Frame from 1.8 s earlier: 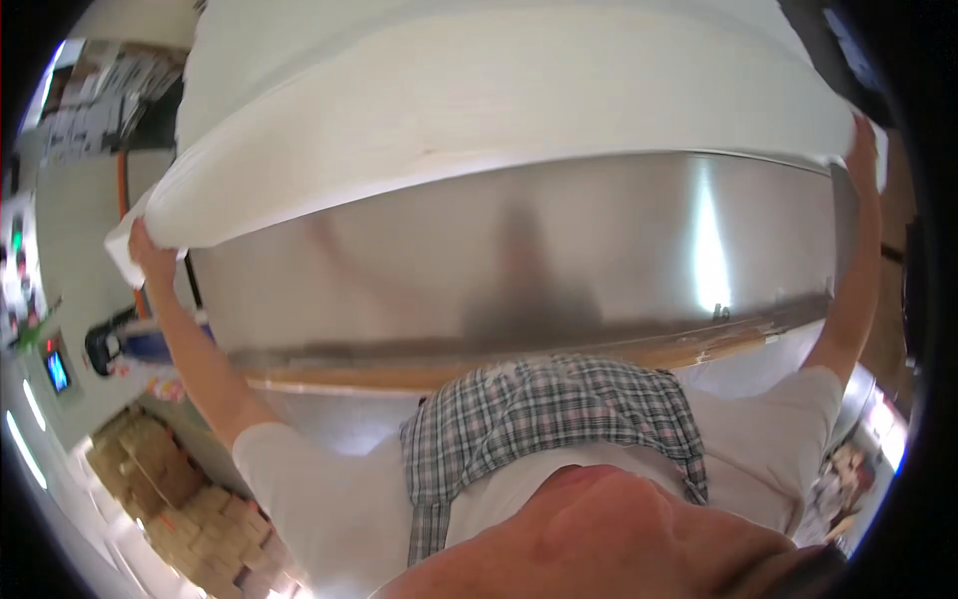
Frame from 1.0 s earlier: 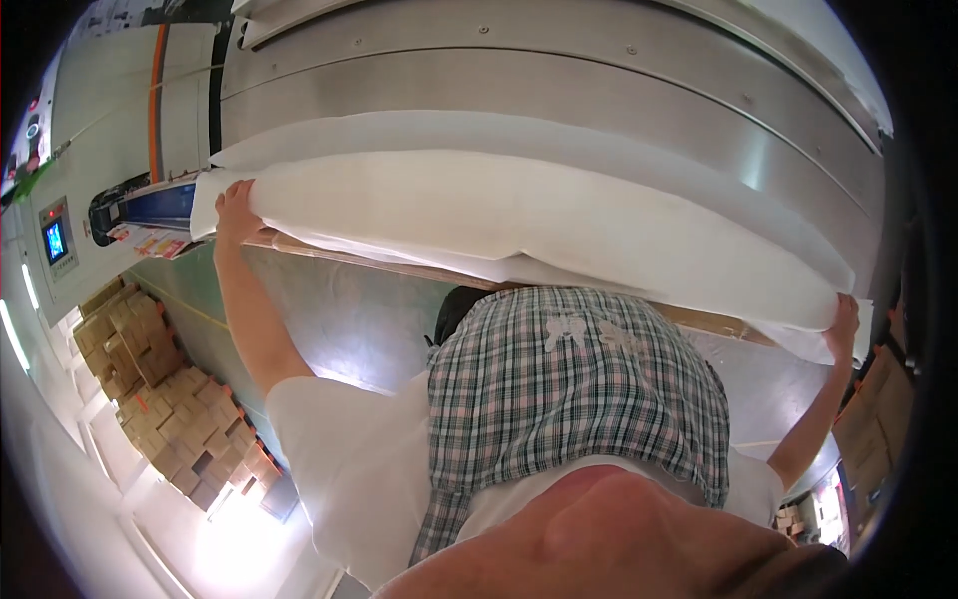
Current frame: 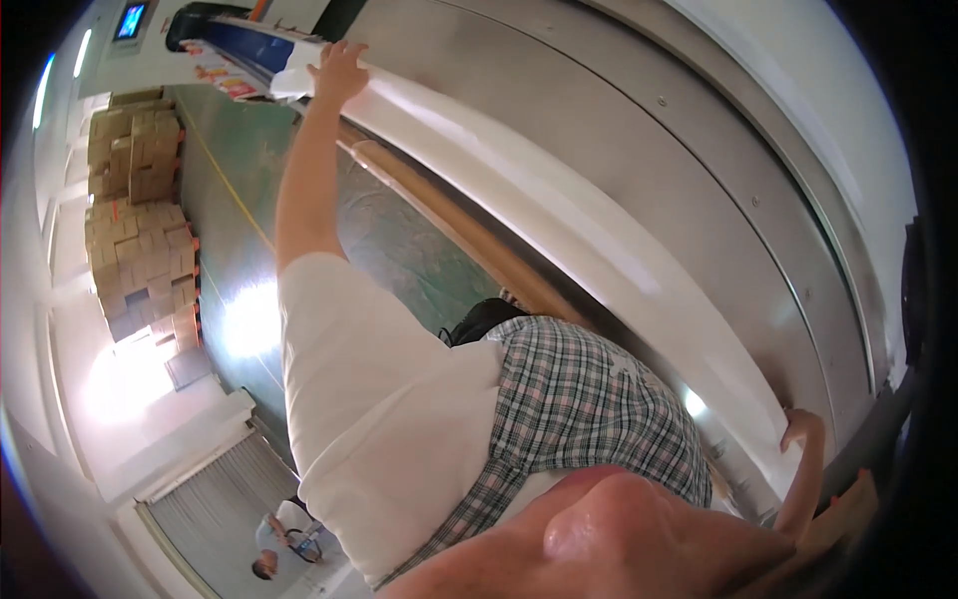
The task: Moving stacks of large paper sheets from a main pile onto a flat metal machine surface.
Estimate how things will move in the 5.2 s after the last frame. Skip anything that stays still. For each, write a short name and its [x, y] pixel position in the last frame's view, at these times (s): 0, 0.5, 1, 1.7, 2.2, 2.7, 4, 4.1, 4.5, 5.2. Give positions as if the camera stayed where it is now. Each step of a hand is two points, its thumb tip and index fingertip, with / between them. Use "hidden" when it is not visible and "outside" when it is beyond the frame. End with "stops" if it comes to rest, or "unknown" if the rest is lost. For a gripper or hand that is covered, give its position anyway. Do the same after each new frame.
long stack of white paper sheets: [602, 240] [530, 243] [571, 219] [536, 228] [526, 210] [376, 218] [359, 37] stops
left hand: [355, 80]/[365, 58] [333, 75]/[329, 75] [335, 58]/[321, 72] [320, 76]/[320, 71] [367, 63]/[361, 59] [405, 121]/[391, 93] [624, 55]/[625, 37] outside outside [716, 18]/outside
right hand: [783, 456]/[783, 432] [788, 471]/[792, 449] [784, 478]/[785, 457] [787, 469]/[786, 454] [789, 469]/[786, 458] [732, 394]/[724, 363] [754, 215]/[755, 213] [752, 224]/[755, 225] [750, 251]/[753, 255] [748, 241]/[750, 244]

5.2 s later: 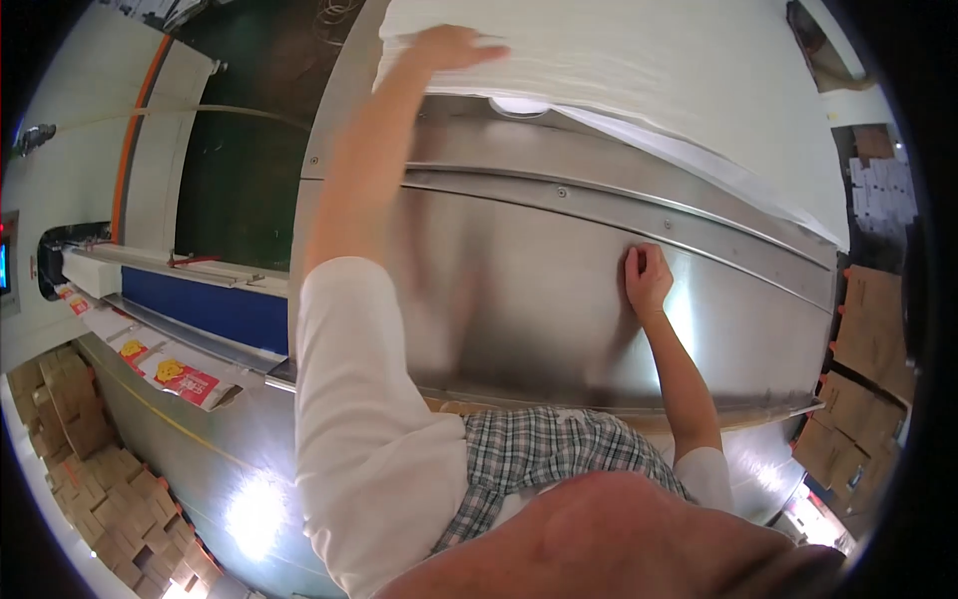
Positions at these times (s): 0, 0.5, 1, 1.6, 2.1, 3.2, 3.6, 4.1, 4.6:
long stack of white paper sheets: [629, 93] [636, 114] [663, 133] [690, 152] [742, 169] [653, 368] [654, 337] [671, 287] [671, 260]
left hand: [502, 61]/[472, 43] [520, 120]/[523, 59] [416, 121]/[415, 61] [320, 140]/[327, 85] [294, 89]/[287, 39] [300, 341]/[306, 291] [357, 259]/[369, 239] [614, 328]/[627, 306] [446, 223]/[425, 208]
right hand: [635, 252]/[638, 254] [572, 90]/[577, 68] [745, 158]/[752, 141] [810, 234]/[814, 202] [841, 246]/[855, 230] [794, 379]/[793, 353] [806, 349]/[801, 329] [674, 287]/[684, 259] [677, 292]/[679, 291]

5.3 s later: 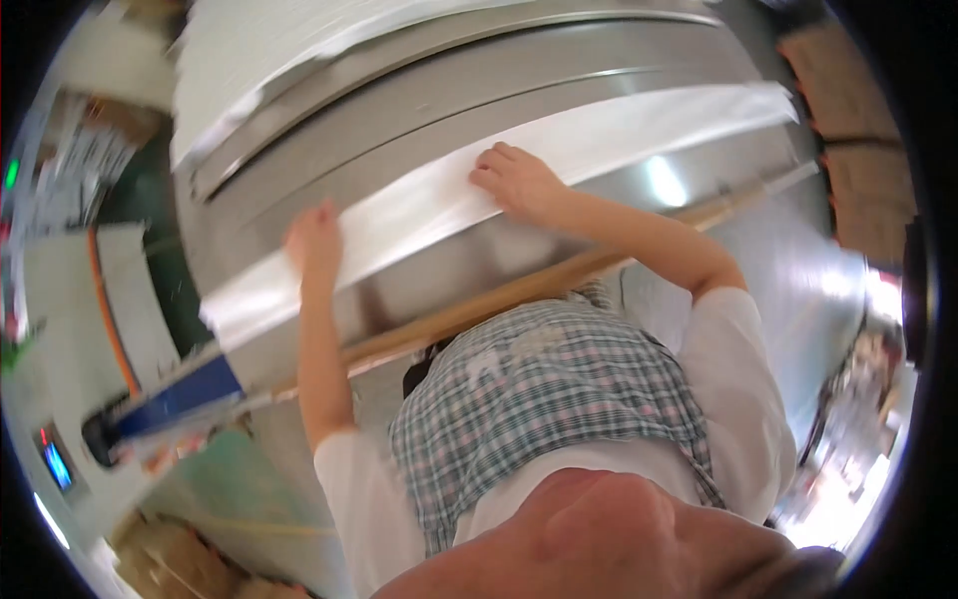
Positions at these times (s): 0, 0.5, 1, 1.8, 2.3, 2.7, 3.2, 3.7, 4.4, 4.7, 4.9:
long stack of white paper sheets: [501, 177] [476, 194] [482, 174] [482, 190] [459, 205] [357, 271] [321, 299] [229, 349] [103, 382] stops
left hand: [329, 208]/[326, 222] [232, 312]/[224, 312] [262, 272]/[253, 271] [265, 282]/[256, 281] [274, 285]/[269, 279] [259, 296]/[249, 294] [286, 341]/[268, 334] [310, 344]/[294, 331] [173, 203]/[176, 201] [164, 168]/[168, 165] [167, 160]/[173, 155]
right hand: [503, 193]/[483, 179] [664, 114]/[657, 93] [773, 113]/[776, 112] [742, 118]/[743, 113] [705, 99]/[707, 91] [692, 87]/[691, 78] [542, 236]/[522, 209] [336, 322]/[325, 295] [373, 167]/[379, 162] [374, 170]/[377, 168] [375, 171]/[378, 170]

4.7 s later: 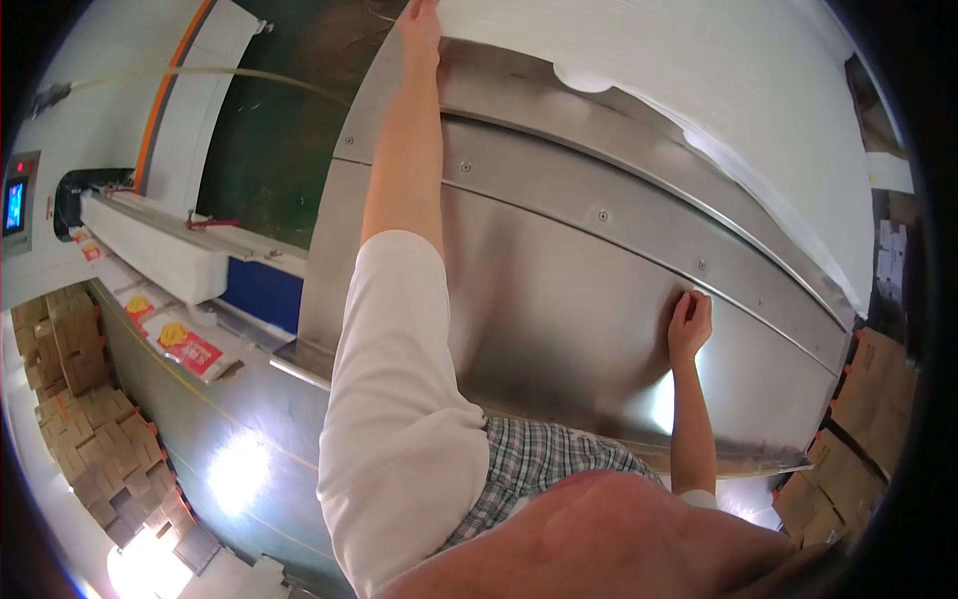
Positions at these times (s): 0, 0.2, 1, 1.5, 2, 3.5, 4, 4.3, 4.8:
long stack of white paper sheets: hidden hidden [675, 96] [700, 119] [713, 156] [817, 271] [718, 415] [689, 435] [706, 379]
left hand: [423, 3]/[424, 5] outside/[434, 1] [453, 2]/[451, 11] [590, 114]/[593, 48] [548, 119]/[554, 49] [416, 53]/outside [380, 326]/[374, 297] [377, 363]/[367, 327] [403, 275]/[419, 252]
right hand: [689, 295]/[691, 295] [689, 297]/[690, 297] [686, 299]/[689, 299] [693, 261]/[695, 259] [681, 109]/[686, 104] [871, 335]/[883, 320] [811, 426]/[821, 412] [793, 445]/[801, 429] [813, 415]/[805, 396]

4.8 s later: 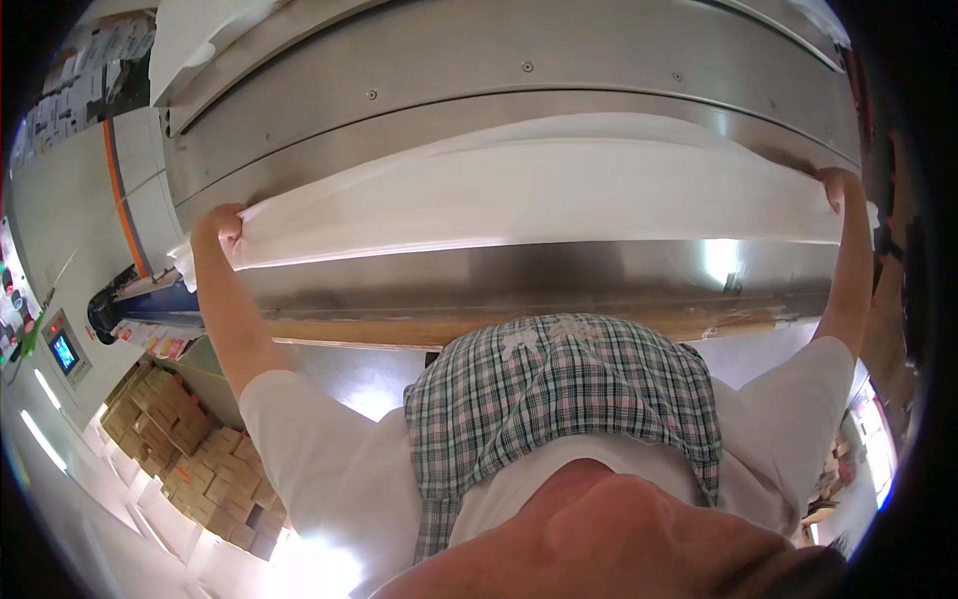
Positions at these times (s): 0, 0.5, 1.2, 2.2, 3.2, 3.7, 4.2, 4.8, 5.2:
long stack of white paper sheets: [539, 187] [522, 156] [483, 97] [528, 95] [464, 109] [488, 126] [510, 150] [565, 135] [670, 126]
left hand: [229, 241]/[246, 217] [442, 221]/[445, 199] [271, 171]/[252, 163] [234, 191]/[254, 178] [307, 203]/[311, 184] [275, 208]/[280, 192] [241, 198]/[238, 193] [223, 225]/[222, 239] [361, 157]/[343, 147]
right hand: [840, 213]/[820, 185] [743, 88]/[723, 80] [594, 122]/[571, 96] [293, 199]/[262, 194] [223, 174]/[249, 168] [234, 216]/[274, 195] [266, 173]/[251, 153] [736, 169]/[730, 151] [854, 167]/[862, 163]

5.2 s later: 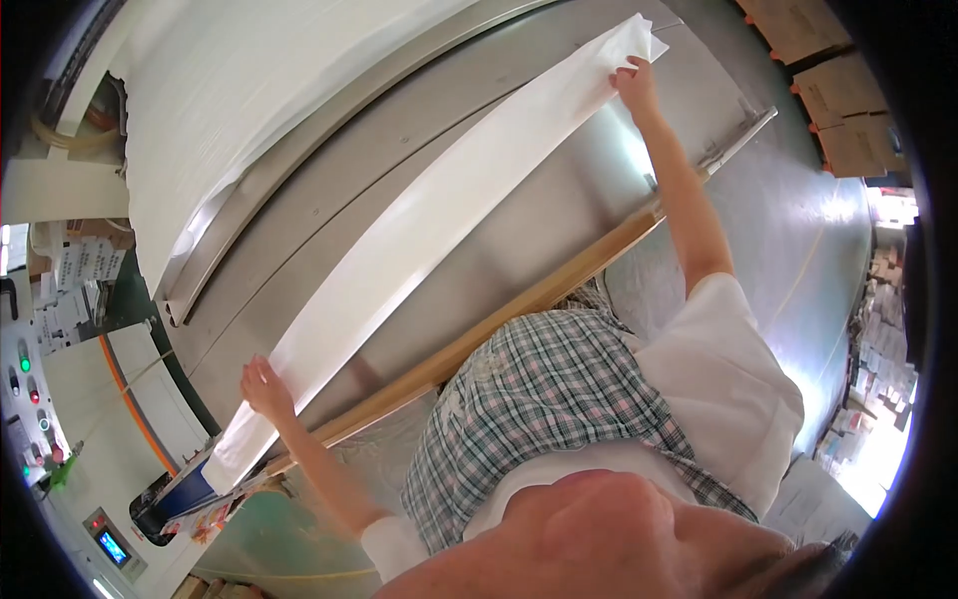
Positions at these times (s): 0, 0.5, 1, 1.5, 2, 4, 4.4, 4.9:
long stack of white paper sheets: [427, 222] [466, 181] [420, 217] [301, 315] [286, 427] [110, 461] stops
left hand: [262, 362]/[255, 359] [276, 350]/[268, 353] [284, 353]/[277, 347] [241, 366]/[227, 366] [289, 386]/[269, 387] [136, 287]/[139, 282] [135, 278]/[139, 272] [148, 256]/[150, 256]
right hand: [618, 70]/[624, 56] [641, 34]/[655, 28] [612, 34]/[606, 27] [580, 64]/[566, 60] [499, 212]/[465, 199] [292, 243]/[292, 240] [288, 247]/[288, 247] [291, 250]/[291, 248]

